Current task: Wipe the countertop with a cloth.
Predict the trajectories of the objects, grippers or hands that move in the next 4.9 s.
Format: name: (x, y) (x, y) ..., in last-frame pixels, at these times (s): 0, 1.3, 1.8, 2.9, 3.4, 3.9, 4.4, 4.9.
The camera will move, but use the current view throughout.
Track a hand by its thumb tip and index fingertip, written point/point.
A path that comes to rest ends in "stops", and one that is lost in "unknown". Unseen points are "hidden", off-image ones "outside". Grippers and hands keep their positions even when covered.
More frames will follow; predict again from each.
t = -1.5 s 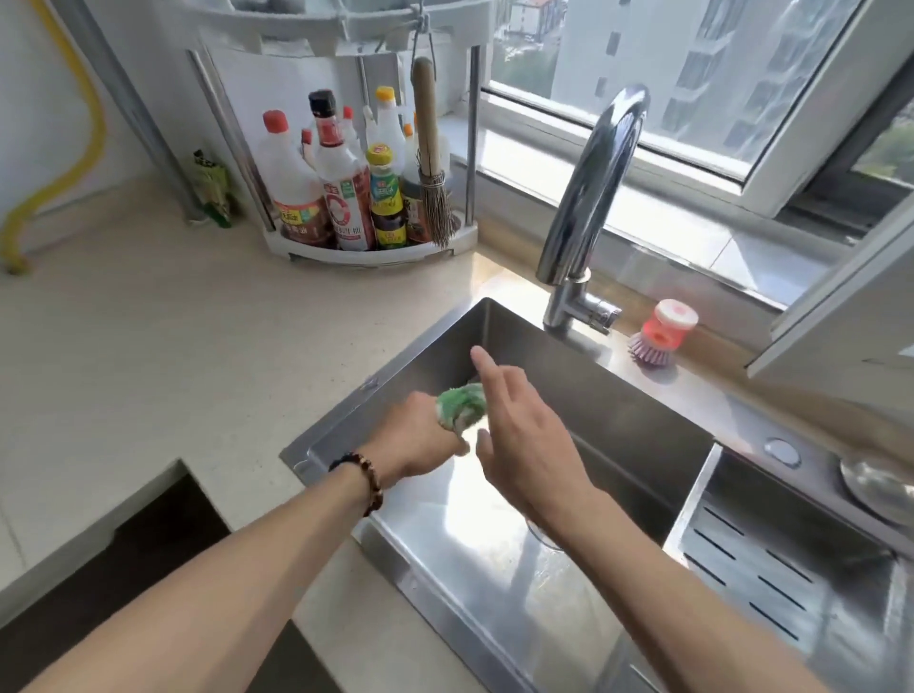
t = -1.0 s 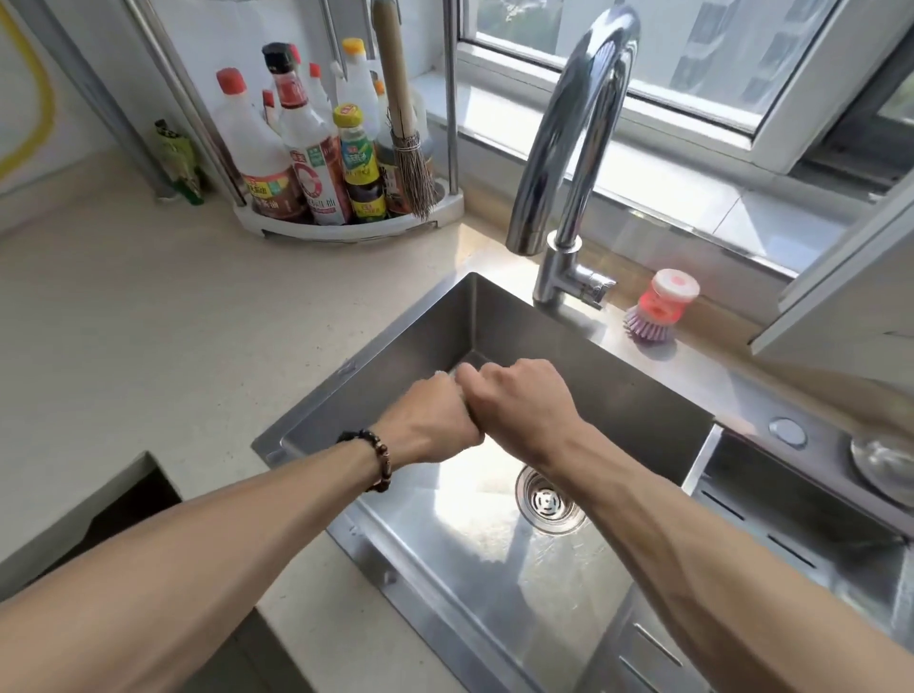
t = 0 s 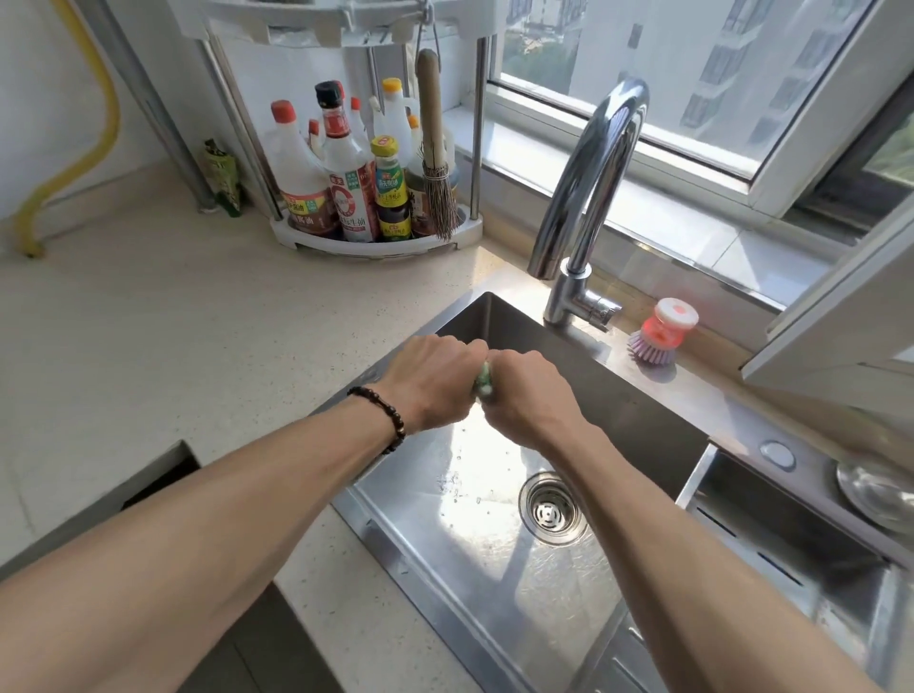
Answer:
green and white striped dishcloth: (483, 381) (294, 317) (314, 91) outside hidden hidden hidden hidden
left hand: (463, 369)/(470, 361) (325, 280)/(322, 256) (309, 58)/(317, 52) outside unknown
right hand: (499, 390)/(498, 383) (335, 273)/(343, 226) (363, 45)/(348, 35) outside unknown

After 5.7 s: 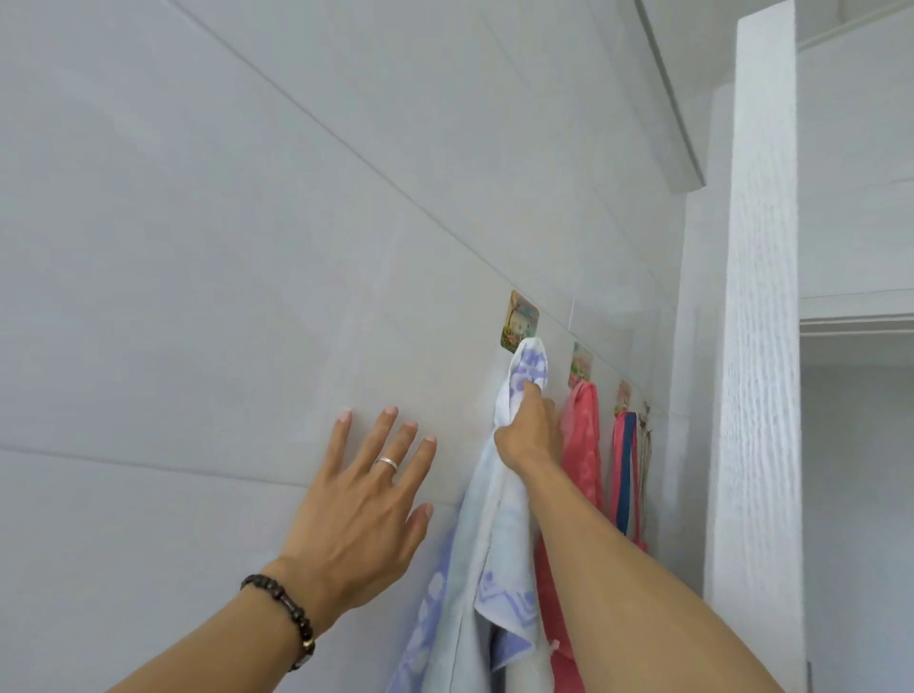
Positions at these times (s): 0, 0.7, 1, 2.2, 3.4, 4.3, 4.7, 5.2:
white towel with purple floral pattern: (488, 550) outside hidden hidden hidden hidden hidden hidden
left hand: (423, 501)/(412, 448) (481, 573)/(492, 567) unknown
right hand: (502, 427)/(521, 381) outside/(497, 479) unknown

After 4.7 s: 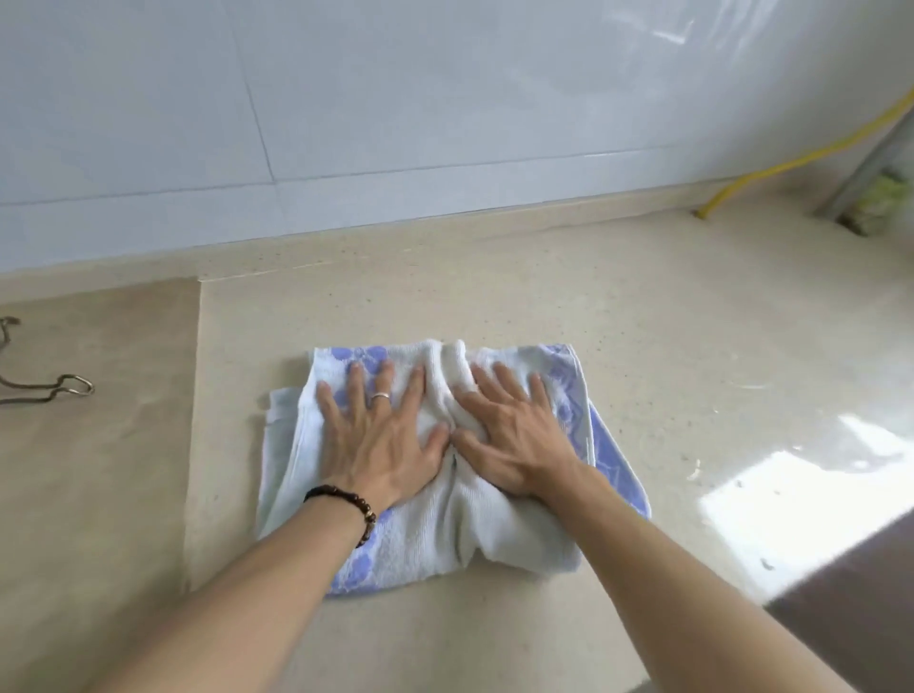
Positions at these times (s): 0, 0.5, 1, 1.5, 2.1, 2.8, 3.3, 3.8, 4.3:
white towel with purple floral pattern: (450, 464) (526, 469) (483, 310) (702, 582) (599, 378) (614, 341) (788, 492) (627, 288) (716, 368)
left hand: (443, 418)/(414, 359) (523, 400)/(512, 354) (474, 262)/(468, 242) (711, 508)/(690, 444) (594, 316)/(583, 290) (614, 293)/(603, 271) (783, 417)/(768, 378) (624, 242)/(618, 229) (720, 320)/(705, 299)
right hand: (454, 426)/(447, 384) (542, 417)/(541, 374) (494, 269)/(492, 249) (751, 542)/(735, 469) (606, 327)/(607, 301) (626, 297)/(628, 271) (824, 431)/(789, 388) (634, 245)/(630, 226) (730, 330)/(722, 297)

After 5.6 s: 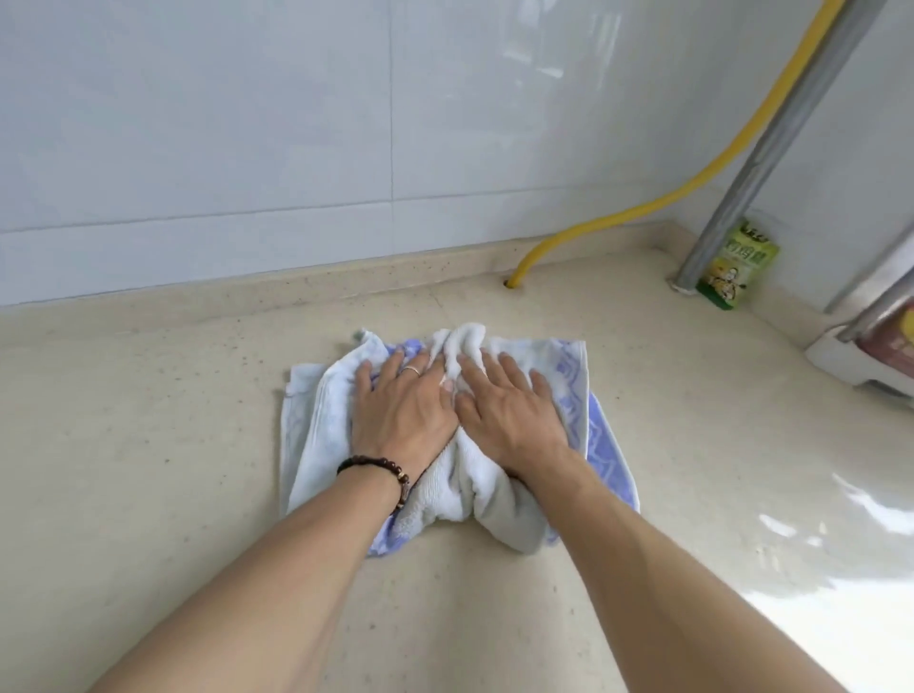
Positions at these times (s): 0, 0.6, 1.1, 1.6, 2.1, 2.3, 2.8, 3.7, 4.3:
white towel with purple floral pattern: (457, 440) outside (496, 358) (656, 593) (736, 621) (628, 418) (612, 341) (769, 481) (741, 419)
left hand: (446, 374)/(445, 345) (605, 557)/(584, 487) (488, 303)/(485, 281) (649, 510)/(639, 451) (735, 511)/(686, 449) (621, 351)/(615, 326) (606, 297)/(601, 293) (764, 402)/(754, 371) (752, 367)/(745, 349)
right hand: (461, 389)/(460, 349) (659, 616)/(604, 497) (501, 308)/(498, 286) (673, 528)/(653, 466) (792, 545)/(711, 459) (640, 357)/(631, 333) (631, 299)/(617, 289) (789, 413)/(777, 382) (790, 378)/(764, 356)

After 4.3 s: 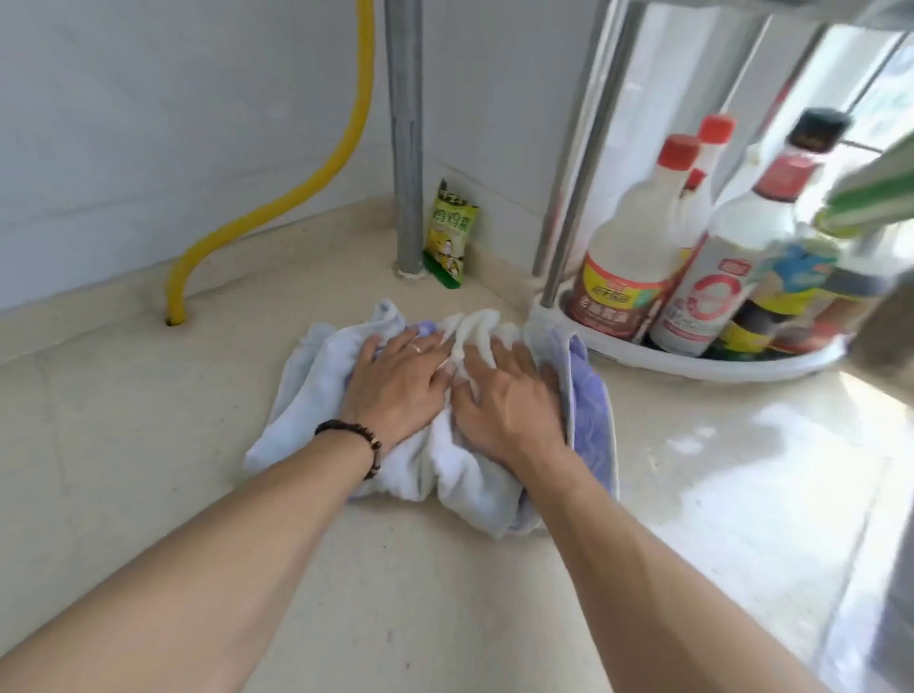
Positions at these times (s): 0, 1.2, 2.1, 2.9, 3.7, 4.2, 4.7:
white towel with purple floral pattern: (443, 421) outside outside hidden hidden hidden hidden
left hand: (446, 359)/(452, 335) outside/(571, 578) outside unknown
right hand: (461, 371)/(465, 340) (643, 686)/(605, 570) unknown

